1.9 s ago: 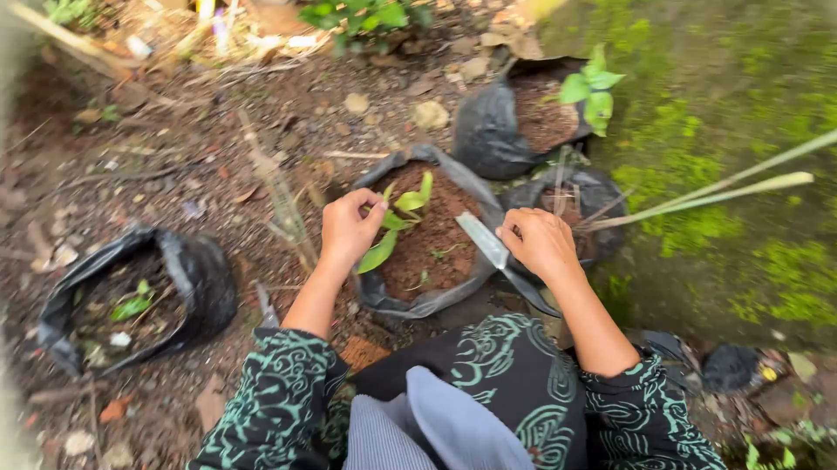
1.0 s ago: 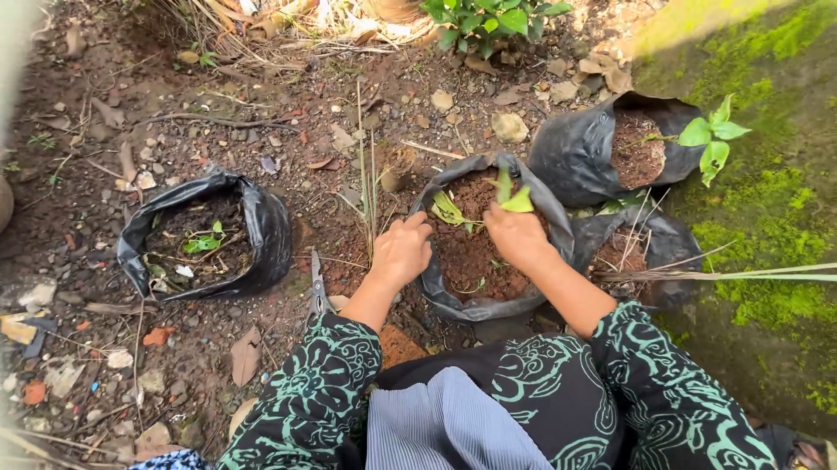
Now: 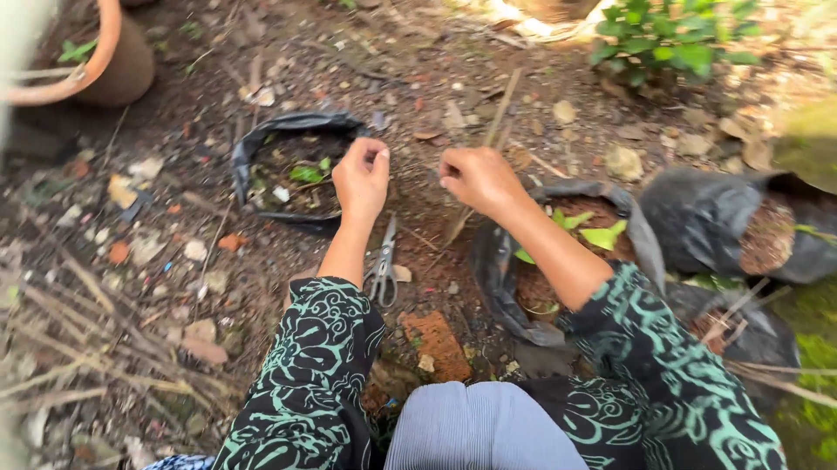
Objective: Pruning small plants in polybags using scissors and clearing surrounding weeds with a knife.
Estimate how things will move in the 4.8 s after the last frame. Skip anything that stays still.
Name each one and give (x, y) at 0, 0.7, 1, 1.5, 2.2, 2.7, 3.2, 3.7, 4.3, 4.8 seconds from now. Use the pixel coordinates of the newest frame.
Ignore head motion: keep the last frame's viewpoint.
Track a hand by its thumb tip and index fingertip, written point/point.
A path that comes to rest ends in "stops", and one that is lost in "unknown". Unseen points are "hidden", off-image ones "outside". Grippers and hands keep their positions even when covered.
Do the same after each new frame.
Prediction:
grey-handled scissors: (385, 264) (380, 247) (436, 196) (604, 217) (707, 308) (626, 294) (625, 296) (623, 286) (615, 282) (607, 281)
blemished yellow-green leaf: (556, 219) (556, 219) (556, 219) (556, 219) (556, 219) (541, 222) (534, 217) stops
left hand: (382, 154)/(383, 151) (347, 208)/(342, 220) (441, 177)/(443, 196) (617, 181)/(615, 191) (617, 271)/(603, 274) (554, 248)/(560, 244) (550, 249)/(556, 253) (550, 251)/(551, 250) (554, 244)/(553, 247) (559, 241)/(556, 240)
right hand: (442, 182)/(449, 180) (382, 271)/(380, 264) (445, 229)/(447, 204) (569, 251)/(591, 211) (686, 319)/(694, 293) (617, 305)/(629, 290) (632, 322)/(634, 295) (633, 317)/(635, 286) (622, 316)/(629, 281) (611, 310)/(619, 278)

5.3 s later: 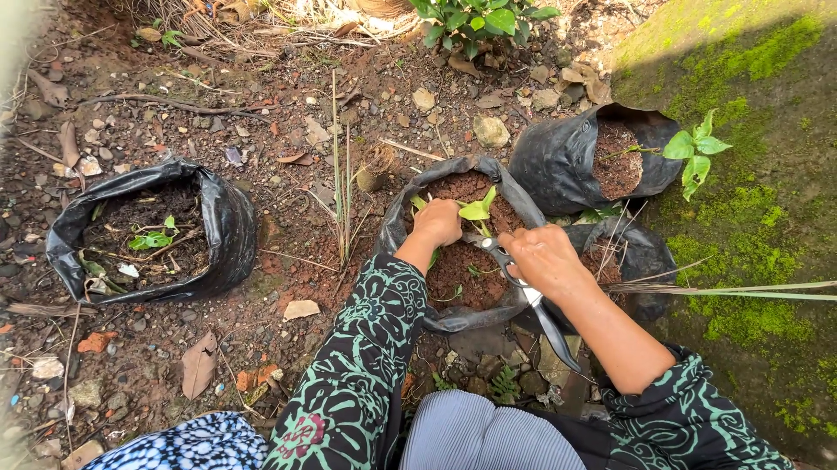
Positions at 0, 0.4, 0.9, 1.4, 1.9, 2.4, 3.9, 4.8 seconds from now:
grey-handled scissors: (496, 251) (495, 252) (495, 253) (499, 253) (507, 242) (484, 213) (543, 244) (511, 257)
blemished yellow-green leaf: (418, 202) (419, 202) (420, 202) (419, 201) (387, 203) (340, 207) (281, 247) (281, 247)
narrow green leaf with stalk: hidden hidden hidden hidden hidden hidden (473, 209) (449, 187)
left hand: (454, 224)/(454, 228) (454, 225)/(456, 228) (455, 225)/(457, 228) (454, 222)/(457, 224) (446, 182)/(450, 186) (327, 164)/(325, 164) (471, 231)/(468, 223) (457, 210)/(457, 206)
right hand: (513, 273)/(504, 242) (509, 273)/(505, 245) (507, 273)/(508, 248) (517, 275)/(513, 250) (521, 274)/(518, 240) (481, 239)/(485, 203) (547, 270)/(556, 243) (511, 288)/(521, 255)

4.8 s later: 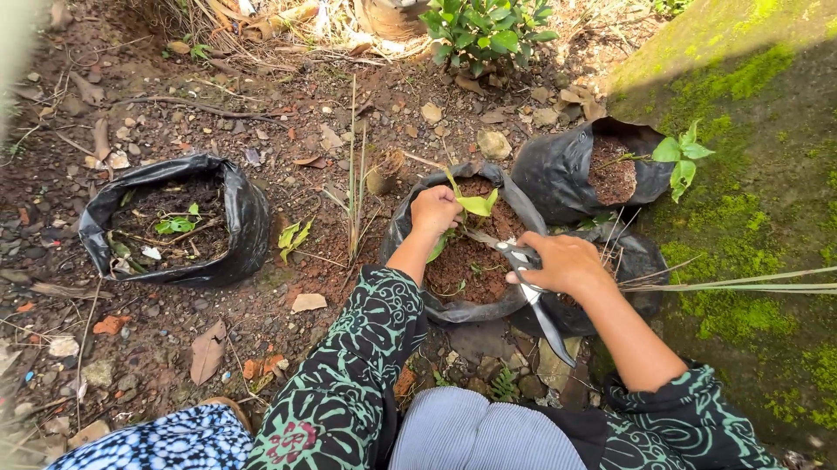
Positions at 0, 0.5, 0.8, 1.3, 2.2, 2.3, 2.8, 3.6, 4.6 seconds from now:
grey-handled scissors: (510, 251) (498, 248) (497, 249) (482, 233) (396, 254) (410, 248) (441, 184) (307, 203) (306, 273)
knife with dark handle: (531, 295) (531, 295) (531, 295) (531, 295) (531, 295) (531, 295) (531, 295) (530, 286) (631, 199)
narrow green leaf with stalk: (452, 184) (454, 185) (453, 184) (368, 152) (308, 199) (306, 209) (297, 244) stops
left hand: (459, 209)/(459, 205) (458, 209)/(460, 208) (461, 210)/(460, 208) (369, 171)/(370, 165) (306, 209)/(305, 220) (311, 192)/(314, 205) (432, 187)/(432, 190) (308, 218)/(302, 216) (390, 178)/(393, 160)
right hand: (510, 279)/(519, 250) (503, 274)/(506, 247) (507, 269)/(506, 243) (483, 251)/(489, 224) (405, 275)/(411, 248) (419, 267)/(419, 240) (446, 239)/(450, 200) (535, 321)/(533, 290) (655, 233)/(644, 218)

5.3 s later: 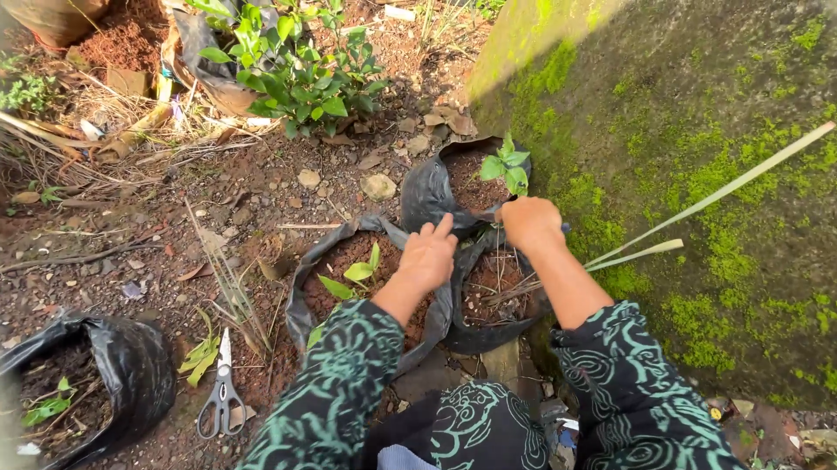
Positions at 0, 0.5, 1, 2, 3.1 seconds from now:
knife with dark handle: (498, 217) (577, 193) (523, 198) (543, 200) (526, 207)
left hand: (446, 263)/(448, 245) (458, 247)/(462, 237) (448, 251)/(458, 231) (450, 267)/(458, 230) unknown
right hand: (516, 229)/(515, 231) (536, 193)/(536, 198) (542, 210)/(546, 221) (547, 208)/(544, 201) (530, 202)/(531, 211)

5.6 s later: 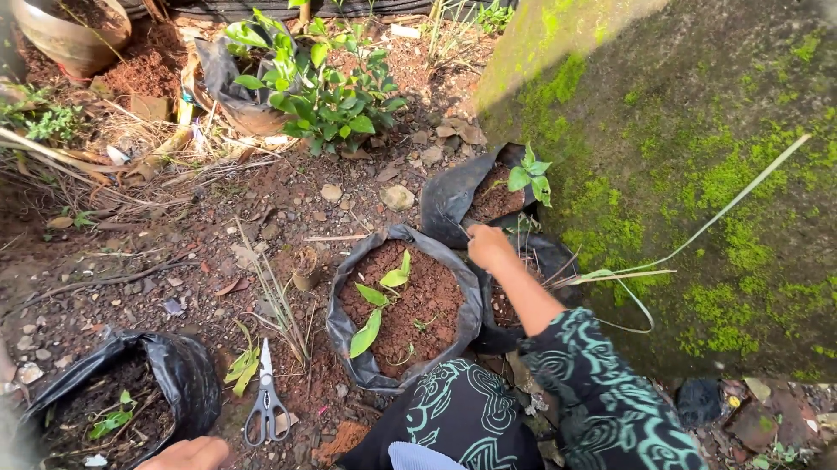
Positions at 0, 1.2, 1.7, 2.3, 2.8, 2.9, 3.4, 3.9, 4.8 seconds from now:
knife with dark handle: (467, 228) (454, 222) (489, 260) (510, 231) (527, 214) (518, 212) (517, 218) (526, 214) (622, 324)
right hand: (478, 242)/(469, 233) (462, 231)/(458, 220) (488, 256)/(485, 243) (527, 234)/(519, 232) (535, 217)/(535, 226) (544, 215)/(547, 224) (546, 226)/(555, 228) (546, 224)/(549, 230) (650, 325)/(653, 337)

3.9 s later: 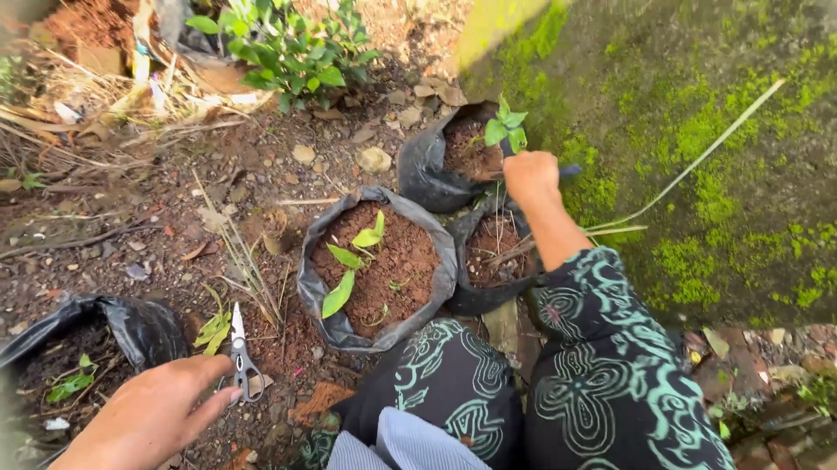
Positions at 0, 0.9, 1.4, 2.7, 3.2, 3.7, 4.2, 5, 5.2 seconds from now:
knife with dark handle: (504, 172) (592, 277) (562, 305) (548, 275) (549, 256) (538, 254) (542, 284) (536, 301) (545, 291)
left hand: (237, 392)/(231, 372) (486, 346)/(472, 334) (488, 344)/(497, 319) (486, 346)/(490, 317) (485, 341)/(486, 304) (472, 331)/(478, 303) (473, 337)/(481, 313) stops
right hand: (523, 182)/(526, 188) (619, 276)/(622, 289) (593, 320)/(593, 328) (566, 285)/(557, 279) (565, 271)/(551, 264) (558, 262)/(547, 261) (564, 286)/(560, 290) (556, 302)/(549, 298) (564, 303)/(558, 298)

